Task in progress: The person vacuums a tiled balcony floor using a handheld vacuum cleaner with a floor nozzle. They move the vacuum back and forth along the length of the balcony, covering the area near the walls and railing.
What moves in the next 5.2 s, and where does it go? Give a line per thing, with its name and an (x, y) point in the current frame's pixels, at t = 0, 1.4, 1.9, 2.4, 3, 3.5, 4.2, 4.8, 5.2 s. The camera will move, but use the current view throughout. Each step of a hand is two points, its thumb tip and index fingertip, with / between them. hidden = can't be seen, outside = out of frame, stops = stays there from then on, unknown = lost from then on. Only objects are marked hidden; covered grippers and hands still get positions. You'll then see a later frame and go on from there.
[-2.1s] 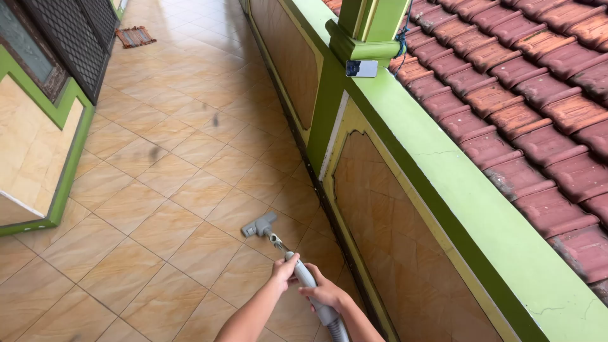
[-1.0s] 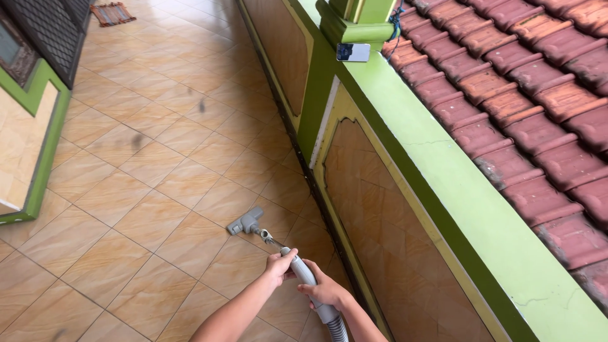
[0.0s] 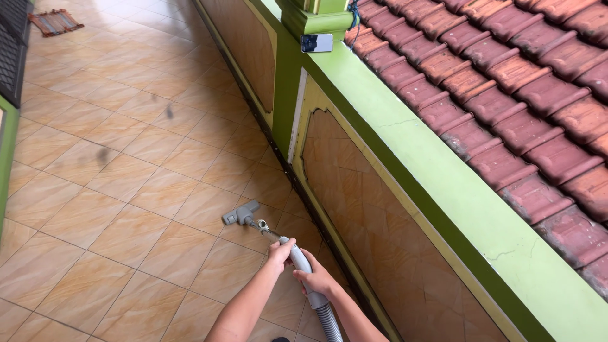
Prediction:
gray vacuum cleaner wand with floor nozzle and hose: (279, 238) (250, 241) (230, 257) (204, 271) (149, 323) outside outside outside outside
left hand: (295, 238)/(292, 243) (263, 239)/(263, 243) (242, 252)/(236, 253) (228, 260)/(225, 266) (178, 303)/(179, 307) outside outside outside outside
right hand: (295, 273)/(299, 249) (275, 290)/(264, 252) (261, 303)/(242, 267) (248, 313)/(219, 278) outside/(159, 336) outside outside outside outside

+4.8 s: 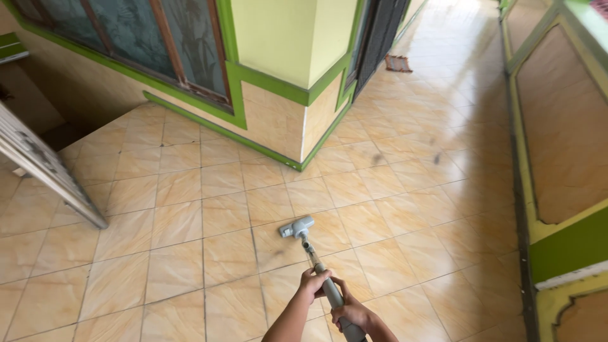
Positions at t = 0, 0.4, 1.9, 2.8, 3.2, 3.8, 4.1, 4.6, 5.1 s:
gray vacuum cleaner wand with floor nozzle and hose: (317, 264) (294, 254) (255, 254) (291, 265) (311, 278) (325, 286) (345, 304) (345, 312) (363, 319)
left hand: (331, 272)/(322, 269) (308, 262)/(299, 260) (271, 263)/(271, 259) (305, 273)/(303, 265) (326, 284)/(325, 281) (339, 298)/(334, 296) (361, 314)/(358, 314) (356, 326)/(354, 322) (371, 333)/(369, 325)
right hand: (335, 321)/(326, 280) (313, 307)/(303, 267) (238, 293)/(261, 270) (274, 305)/(297, 282) (292, 310)/(320, 295) (305, 330)/(329, 307) outside/(350, 328) outside/(348, 339) outside

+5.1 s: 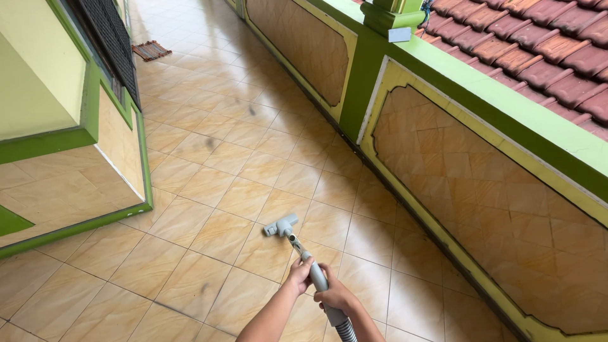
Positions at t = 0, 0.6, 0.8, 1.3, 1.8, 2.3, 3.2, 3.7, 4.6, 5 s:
gray vacuum cleaner wand with floor nozzle and hose: (303, 253) (295, 253) (289, 252) (288, 258) (267, 262) (240, 285) (179, 335) outside (153, 305) (168, 291)
left hand: (314, 255)/(309, 253) (299, 255)/(301, 260) (297, 255)/(297, 258) (297, 256)/(295, 259) (279, 258)/(277, 260) (256, 278)/(252, 281) (196, 320)/(200, 322) outside (176, 288)/(166, 297) (189, 272)/(175, 288)
right hand: (317, 298)/(316, 266) (312, 297)/(304, 263) (309, 298)/(299, 265) (318, 301)/(301, 268) (293, 306)/(280, 270) (266, 335)/(253, 294) outside outside (196, 325)/(179, 296) (214, 304)/(195, 279)

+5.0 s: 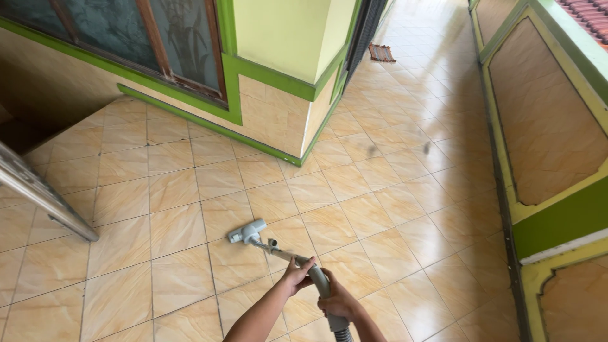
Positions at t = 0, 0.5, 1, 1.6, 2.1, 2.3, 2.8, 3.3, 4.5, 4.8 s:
gray vacuum cleaner wand with floor nozzle and hose: (295, 257) (304, 261) (299, 257) (286, 246) (279, 250) (292, 252) (324, 263) (337, 247) (358, 226) (365, 224)
left hand: (315, 257)/(294, 255) (327, 259)/(303, 257) (318, 257)/(301, 255) (306, 248)/(300, 249) (301, 254)/(294, 253) (314, 259)/(306, 255) (339, 273)/(336, 271) (347, 259)/(344, 259) (368, 235)/(358, 234) (375, 230)/(369, 233)
right hand: (321, 305)/(319, 269) (331, 304)/(329, 271) (321, 300)/(321, 267) (292, 289)/(301, 259) (280, 289)/(292, 265) (288, 291)/(304, 270) (308, 306)/(331, 284) (328, 293)/(343, 267) (368, 269)/(371, 240) (375, 261)/(379, 234)

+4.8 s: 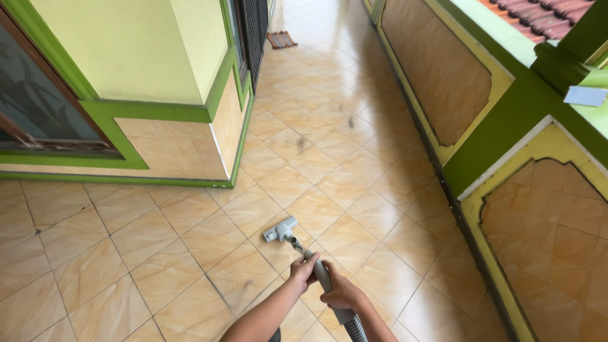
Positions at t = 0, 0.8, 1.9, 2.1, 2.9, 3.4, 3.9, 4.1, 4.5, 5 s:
gray vacuum cleaner wand with floor nozzle and hose: (306, 253) (293, 224) (398, 254) (430, 278) outside outside (539, 329) (524, 305) (517, 281) (510, 266)
left hand: (319, 252)/(316, 256) (309, 228)/(304, 230) (411, 270)/(403, 267) (441, 297)/(431, 290) outside outside outside (529, 325)/(519, 322) (522, 297)/(509, 294) (516, 277)/(492, 272)
right hand: (326, 299)/(322, 262) (308, 264)/(308, 233) (395, 298)/(410, 271) (423, 323)/(444, 300) outside outside outside outside/(541, 326) (532, 328)/(537, 298) (555, 322)/(541, 283)

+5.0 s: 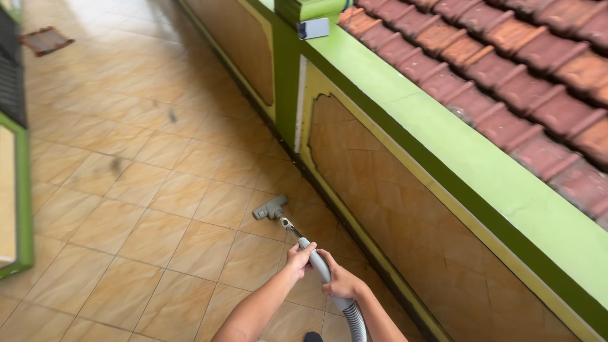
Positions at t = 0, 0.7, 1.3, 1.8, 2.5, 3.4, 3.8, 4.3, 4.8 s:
gray vacuum cleaner wand with floor nozzle and hose: (300, 238) (278, 238) (236, 253) (200, 273) (141, 320) (125, 336) (131, 339) (123, 338) (125, 326)
left hand: (316, 241)/(304, 242) (292, 238)/(287, 240) (251, 250)/(249, 254) (219, 263)/(219, 267) (163, 299)/(165, 304) (144, 316)/(147, 320) (150, 314)/(153, 319) (143, 316)/(146, 321) (152, 304)/(151, 310)
right hand: (326, 290)/(317, 250) (310, 281)/(294, 246) (274, 291)/(252, 259) (241, 308)/(215, 276) outside/(153, 322) outside/(142, 335) outside/(147, 334) (181, 339)/(145, 332) (177, 338)/(148, 320)

